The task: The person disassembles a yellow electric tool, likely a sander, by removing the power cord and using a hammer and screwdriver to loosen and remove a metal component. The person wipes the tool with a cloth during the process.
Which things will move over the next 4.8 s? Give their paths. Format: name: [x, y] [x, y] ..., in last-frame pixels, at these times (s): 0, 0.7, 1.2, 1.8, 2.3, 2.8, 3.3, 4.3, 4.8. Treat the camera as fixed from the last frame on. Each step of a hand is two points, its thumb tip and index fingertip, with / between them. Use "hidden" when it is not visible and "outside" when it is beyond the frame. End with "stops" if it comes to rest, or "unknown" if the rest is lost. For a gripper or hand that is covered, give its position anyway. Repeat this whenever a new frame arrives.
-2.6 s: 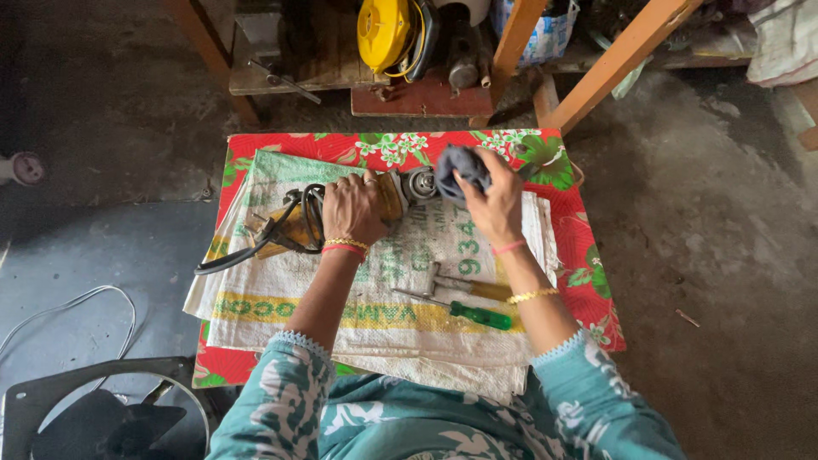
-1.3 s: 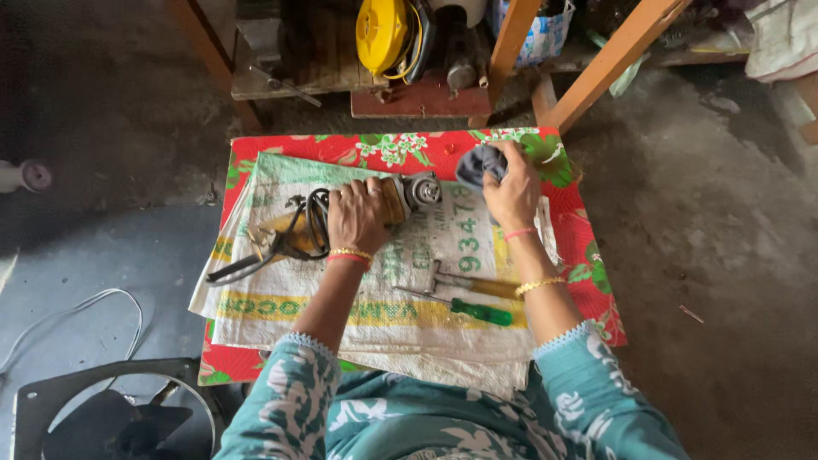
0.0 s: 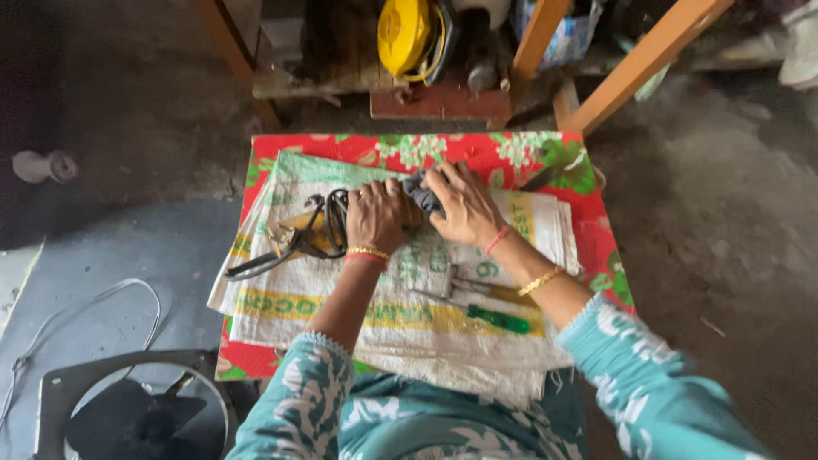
yellow angle grinder with black cord: [358, 217] [355, 219] [355, 214] [348, 216] [351, 209] [352, 206] [348, 201] [350, 204] [352, 206]
dark gray cloth: [424, 192] [432, 187] [464, 179] [420, 175] [435, 220] [504, 168] [460, 192] [444, 180] [508, 195]
left hand: [396, 211]/[385, 189] [395, 221]/[384, 187] [402, 213]/[382, 178] [388, 204]/[376, 182] [389, 208]/[376, 180] [386, 199]/[376, 173] [385, 198]/[373, 180] [386, 202]/[376, 179] [391, 209]/[380, 188]
right hand: [433, 214]/[426, 187] [439, 224]/[440, 214] [470, 173]/[471, 162] [396, 184]/[405, 173] [444, 222]/[421, 201] [497, 176]/[490, 152] [424, 217]/[435, 181] [449, 210]/[432, 182] [496, 228]/[506, 188]

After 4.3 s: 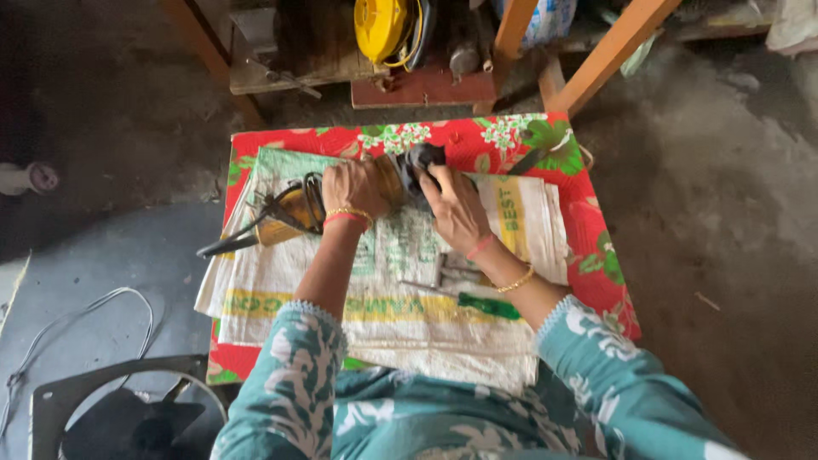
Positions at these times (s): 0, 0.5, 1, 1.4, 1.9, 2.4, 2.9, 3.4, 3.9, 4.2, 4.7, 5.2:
dark gray cloth: [422, 169] [483, 181] stops
small hammer with wooden handle: [481, 277] [481, 277] [480, 260] [471, 174] [467, 177] [465, 181] [479, 198] [480, 212] [471, 176] [470, 176] [486, 232] [481, 237]
green-handled screwdriver: [463, 299] [463, 299] [463, 299] [463, 299] [463, 299] [463, 299] [463, 299] [463, 299] [463, 299] [463, 299] [463, 299] [450, 275]
right hand: [439, 199]/[420, 171] [486, 214]/[494, 173] [478, 262]/[485, 251] [460, 171]/[469, 161] [458, 168]/[457, 151] [458, 172]/[453, 154] [475, 165]/[471, 171] [468, 188]/[464, 190] [462, 178]/[462, 147] [457, 174]/[454, 150] [462, 238]/[461, 220] [443, 278]/[445, 275]

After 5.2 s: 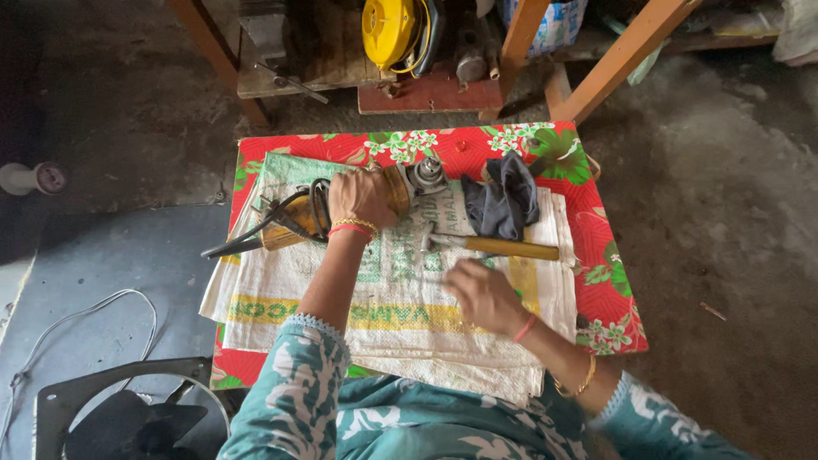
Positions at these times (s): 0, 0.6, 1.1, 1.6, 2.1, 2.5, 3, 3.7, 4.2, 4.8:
green-handled screwdriver: [460, 287] [473, 209] [504, 210] [477, 181] [477, 115] [475, 115] [459, 107] [515, 108] [484, 112] [484, 121]
left hand: [381, 211]/[372, 190] [384, 210]/[374, 185] [393, 211]/[373, 185] [407, 219]/[391, 164] stops
right hand: [447, 284]/[449, 281] [477, 221]/[478, 202] [515, 211]/[509, 193] [461, 178]/[468, 173] [468, 107]/[471, 106] [463, 109]/[464, 112] [444, 108]/[451, 107] [509, 99]/[507, 100] [475, 107]/[476, 100] [475, 118]/[477, 113]

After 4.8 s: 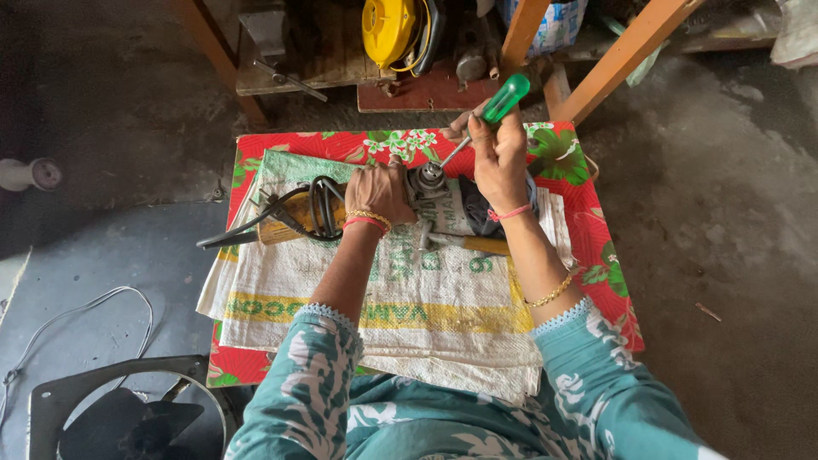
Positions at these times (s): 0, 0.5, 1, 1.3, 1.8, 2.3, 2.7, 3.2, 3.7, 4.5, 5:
green-handled screwdriver: [483, 121] [472, 149] [452, 110] [455, 111] [523, 105] [496, 115] [484, 115] [482, 114] [469, 135] [441, 136] [441, 96]
right hand: [474, 117]/[477, 112] [454, 167]/[462, 157] [437, 137]/[445, 122] [432, 124]/[437, 130] [512, 99]/[513, 97] [482, 111]/[485, 106] [469, 112]/[472, 112] [466, 113]/[468, 110] [451, 143]/[464, 124] [421, 154]/[430, 149] [423, 127]/[441, 116]

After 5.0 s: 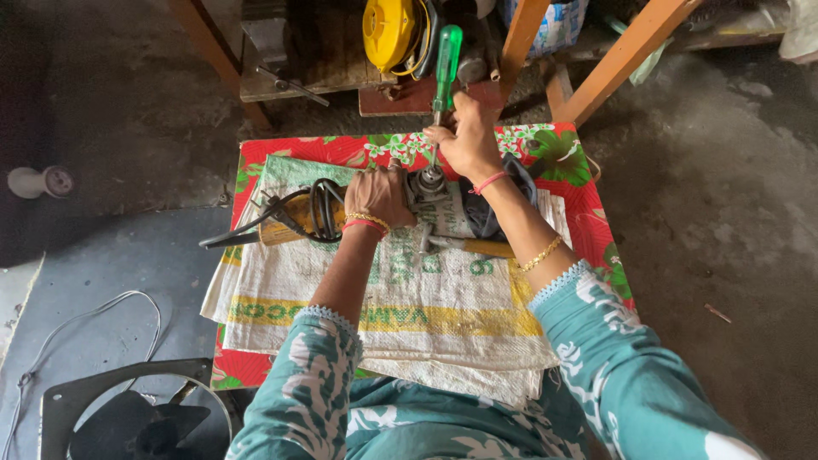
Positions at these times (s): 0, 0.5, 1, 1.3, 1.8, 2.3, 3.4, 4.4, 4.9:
green-handled screwdriver: [442, 98] [442, 149] [453, 149] [467, 145] [448, 144] [473, 130] [472, 162] [460, 128] [476, 151]
right hand: [425, 129]/[443, 118] [426, 161]/[433, 152] [432, 162]/[439, 158] [441, 153]/[447, 156] [437, 153]/[445, 159] [439, 147]/[451, 152] [447, 158]/[455, 164] [444, 144]/[451, 150] [452, 156]/[459, 156]

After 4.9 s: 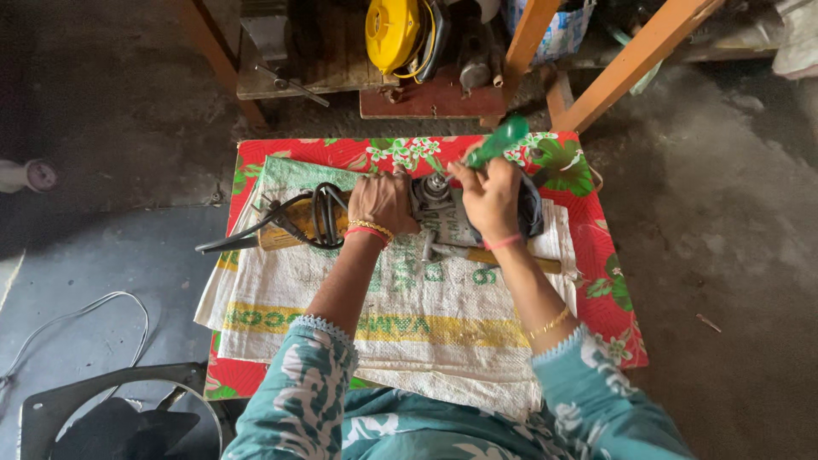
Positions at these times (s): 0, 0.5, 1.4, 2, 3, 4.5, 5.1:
green-handled screwdriver: [477, 157] [458, 166] [461, 146] [507, 156] [501, 187] [487, 139] [484, 136]
right hand: [453, 162]/[460, 161] [440, 158]/[447, 157] [437, 158]/[451, 152] [487, 163]/[503, 148] [479, 189]/[489, 188] [473, 136]/[489, 133] [460, 133]/[475, 135]

